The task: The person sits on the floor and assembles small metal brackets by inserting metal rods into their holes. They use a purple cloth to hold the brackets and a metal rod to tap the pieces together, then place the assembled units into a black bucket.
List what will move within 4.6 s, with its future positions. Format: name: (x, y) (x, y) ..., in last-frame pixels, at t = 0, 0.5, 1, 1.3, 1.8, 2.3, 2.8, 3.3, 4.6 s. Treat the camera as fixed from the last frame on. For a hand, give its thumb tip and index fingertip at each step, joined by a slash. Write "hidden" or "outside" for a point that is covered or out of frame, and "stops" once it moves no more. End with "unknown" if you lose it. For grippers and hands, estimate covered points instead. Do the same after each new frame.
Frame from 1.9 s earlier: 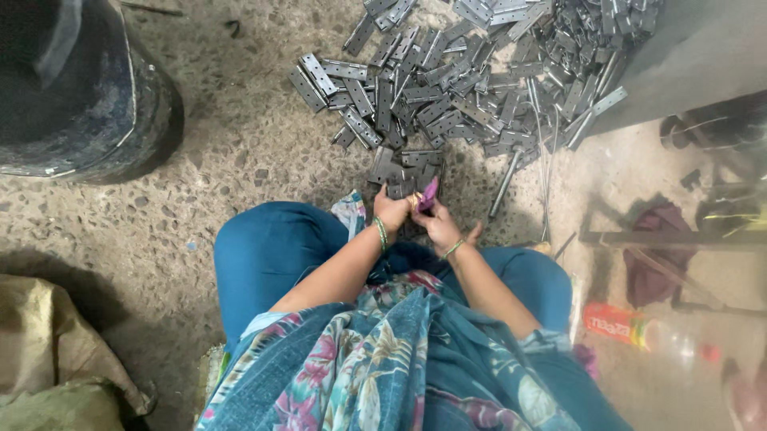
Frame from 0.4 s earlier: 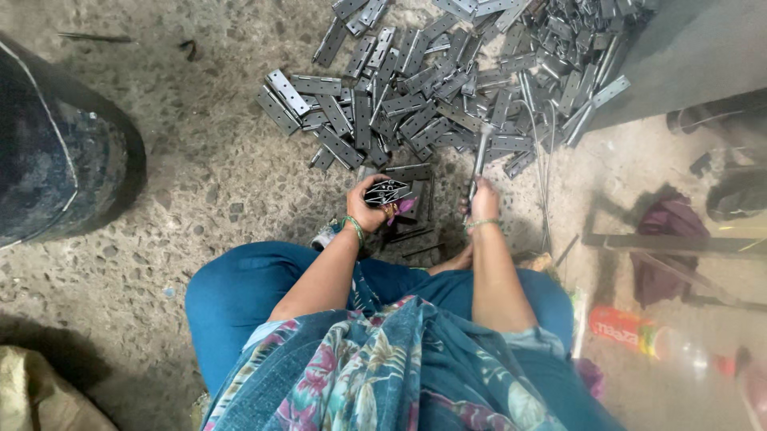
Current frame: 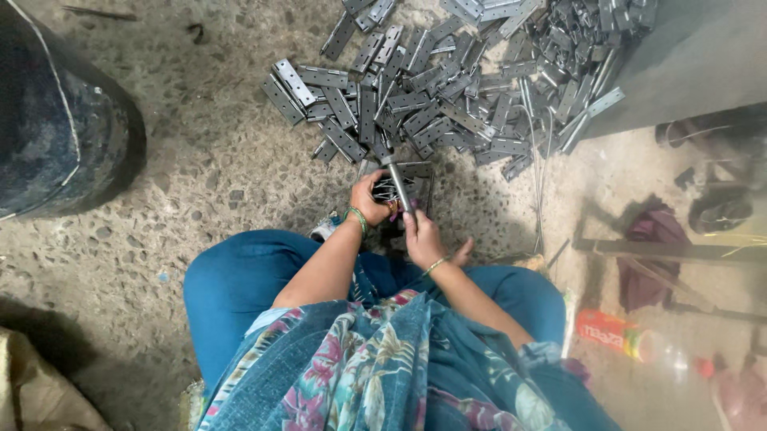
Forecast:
bunch of metal hinges: (386, 190) (387, 191) (393, 190) (390, 190) (387, 191) (366, 161) outside hidden hidden
steel bolt-shaped hammer rod: (398, 186) (390, 193) (422, 187) (409, 174) (408, 182) (459, 151) (460, 161) stops
left hand: (397, 202)/(390, 173) (400, 201)/(391, 172) (402, 199)/(393, 173) (398, 200)/(391, 172) (399, 202)/(391, 174) (387, 167)/(375, 151) outside (26, 25)/outside (337, 176)/(327, 155)
right hand: (403, 205)/(409, 212) (405, 214)/(399, 225) (424, 219)/(414, 224) (421, 203)/(413, 215) (413, 216)/(412, 213) (474, 156)/(497, 146) (452, 146)/(476, 137) (429, 168)/(441, 158) (415, 134)/(434, 139)

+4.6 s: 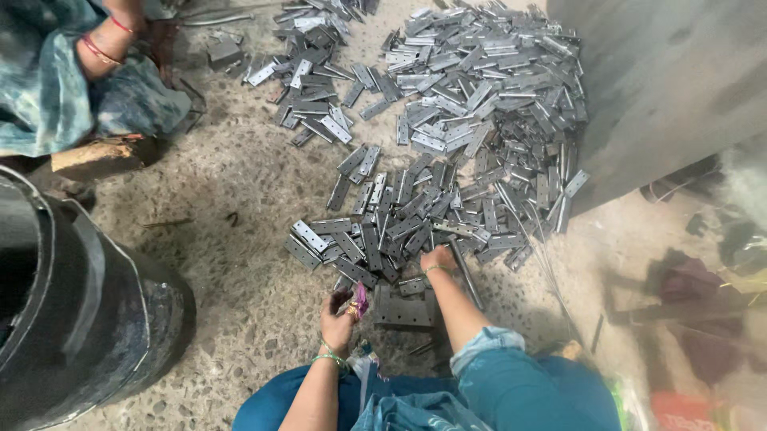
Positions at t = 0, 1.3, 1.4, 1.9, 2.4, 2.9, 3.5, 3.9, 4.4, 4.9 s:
metal hinge: hidden (385, 306) (393, 300) (406, 287) (415, 264) (409, 283) (416, 280) (372, 308) stops
left hand: (358, 304)/(346, 287) (366, 292)/(362, 276) (370, 294)/(368, 285) (363, 304)/(368, 298) (345, 300)/(344, 287) (347, 300)/(345, 290) (348, 297)/(351, 285) (371, 302)/(355, 282) (368, 303)/(359, 290) (370, 305)/(364, 292)
right hand: (419, 250)/(438, 249) (399, 295)/(397, 298) (410, 284)/(404, 292) (410, 282)/(402, 288) (417, 267)/(410, 265) (411, 276)/(406, 285) (410, 281)/(404, 286) (380, 315)/(375, 307) (384, 317)/(380, 309) (383, 316)/(383, 311)

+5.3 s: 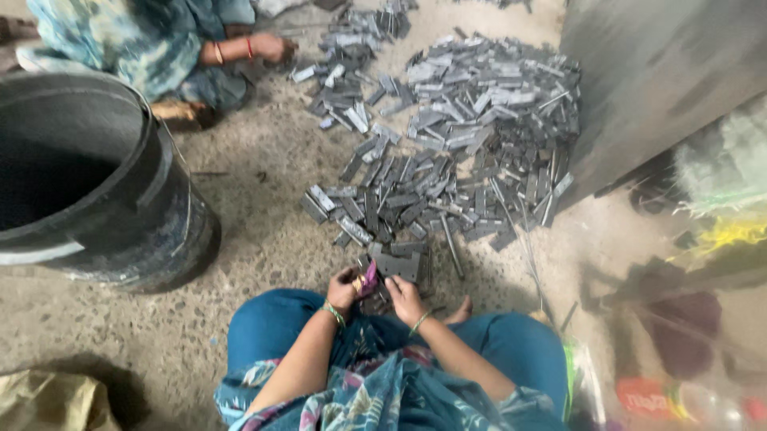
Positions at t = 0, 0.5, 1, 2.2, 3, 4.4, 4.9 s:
steel bolt-shaped hammer rod: (452, 245) (449, 243) (451, 248) (395, 246) (399, 275) (417, 288) (449, 263)
metal hinge: (374, 279) (365, 290) (369, 271) (384, 272) (388, 283) (391, 274) (393, 263)
left hand: (370, 273)/(363, 259) (366, 280)/(359, 270) (373, 284)/(364, 269) (385, 294)/(380, 283) (389, 299)/(384, 289) (386, 280)/(378, 279) (392, 279)/(386, 269)
right hand: (383, 277)/(383, 276) (437, 262)/(442, 259) (456, 271)/(461, 263) (412, 278)/(409, 257) (410, 290)/(420, 291) (434, 303)/(443, 315) (465, 288)/(464, 303)

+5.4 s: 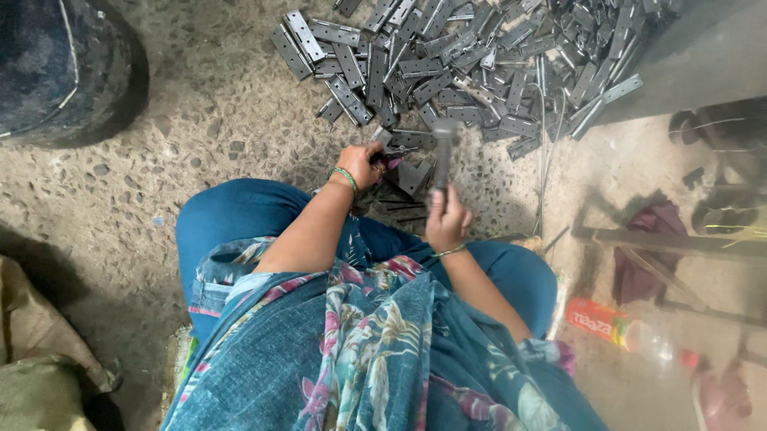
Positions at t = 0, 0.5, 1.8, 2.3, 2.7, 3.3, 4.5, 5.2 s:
steel bolt-shaped hammer rod: (441, 162) (419, 156) (471, 164) stops
metal hinge: (382, 157) (382, 156) outside hidden hidden hidden hidden hidden
metal hinge: (413, 140) (413, 140) (396, 114) (381, 118) (393, 139) (397, 135) (394, 138) (369, 141)
left hand: (383, 165)/(384, 152) (383, 165)/(383, 152) outside (277, 77)/(256, 47) (321, 107)/(314, 85) (323, 114)/(320, 92) (334, 118)/(329, 99) (359, 134)/(353, 118)
right hand: (433, 191)/(431, 192) (426, 182)/(425, 187) (400, 119)/(403, 99) (383, 116)/(374, 126) (383, 127)/(381, 135) (387, 124)/(388, 134) (387, 135)/(398, 138) (371, 148)/(367, 140)

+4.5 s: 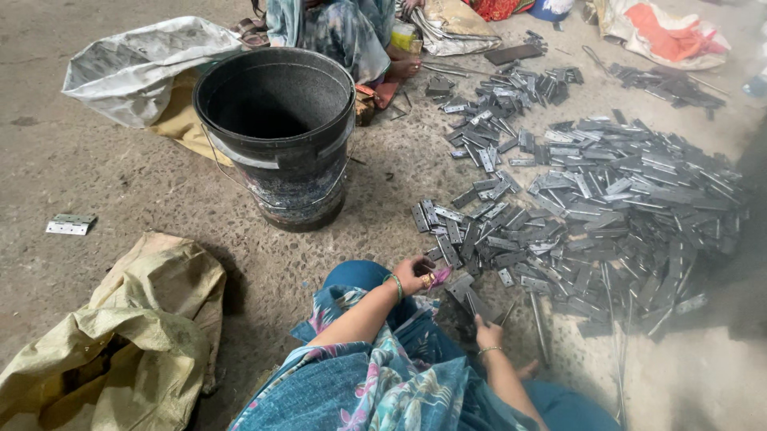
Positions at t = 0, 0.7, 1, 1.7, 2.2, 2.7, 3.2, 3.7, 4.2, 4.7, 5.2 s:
steel bolt-shaped hammer rod: (539, 327) (539, 327) (539, 327) (539, 327) (539, 327) (539, 327) (539, 327) (536, 325) (550, 280) (489, 292) (488, 307)
metal hinge: (478, 306) (458, 299) (453, 300) (456, 318) (474, 325) (475, 333) (469, 323) (471, 313) (473, 313) (465, 308) (464, 295)
left hand: (437, 276)/(436, 264) (451, 293)/(449, 283) (455, 296)/(448, 287) (454, 317)/(455, 308) (445, 341)/(457, 303) (450, 341)/(454, 329) (447, 332)/(448, 319) (447, 322)/(446, 310) (454, 322)/(449, 316) (454, 322)/(452, 306) (448, 301)/(442, 296)
right hand: (473, 305)/(481, 312) (458, 307)/(456, 303) (463, 306)/(457, 310) (471, 326)/(469, 329) (489, 337)/(480, 335) (500, 329)/(504, 349) (479, 348)/(493, 343) (540, 367)/(549, 363) (529, 327)/(532, 319) (485, 330)/(493, 338) (494, 352)/(502, 357)

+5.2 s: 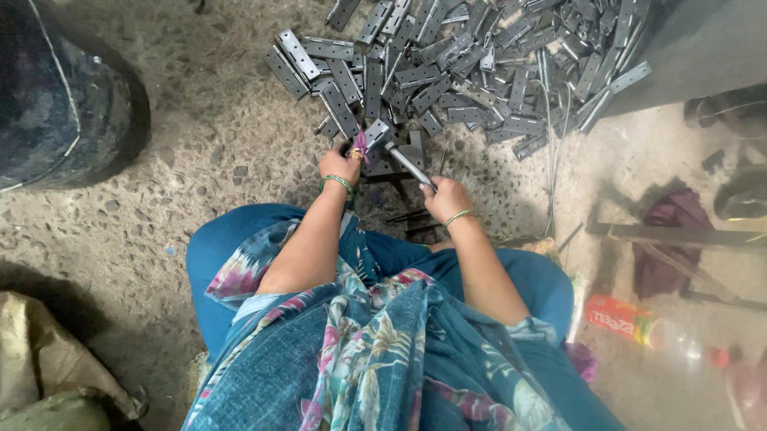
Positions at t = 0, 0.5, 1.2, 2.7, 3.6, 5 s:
steel bolt-shaped hammer rod: (410, 166) (413, 150) (395, 155) (418, 147) (416, 148) (434, 130)
metal hinge: (375, 135) (362, 141) (356, 139) (370, 154) (369, 153) (265, 62)
left hand: (359, 146)/(350, 140) (360, 158)/(344, 159) (361, 163)/(343, 162) (374, 159)/(372, 150) (375, 160)/(374, 150) (270, 102)/(251, 96)
right hand: (423, 188)/(432, 187) (417, 177)/(423, 183) (409, 178)/(419, 185) (428, 179)/(421, 190) (423, 180)/(420, 189) (428, 136)/(435, 130)

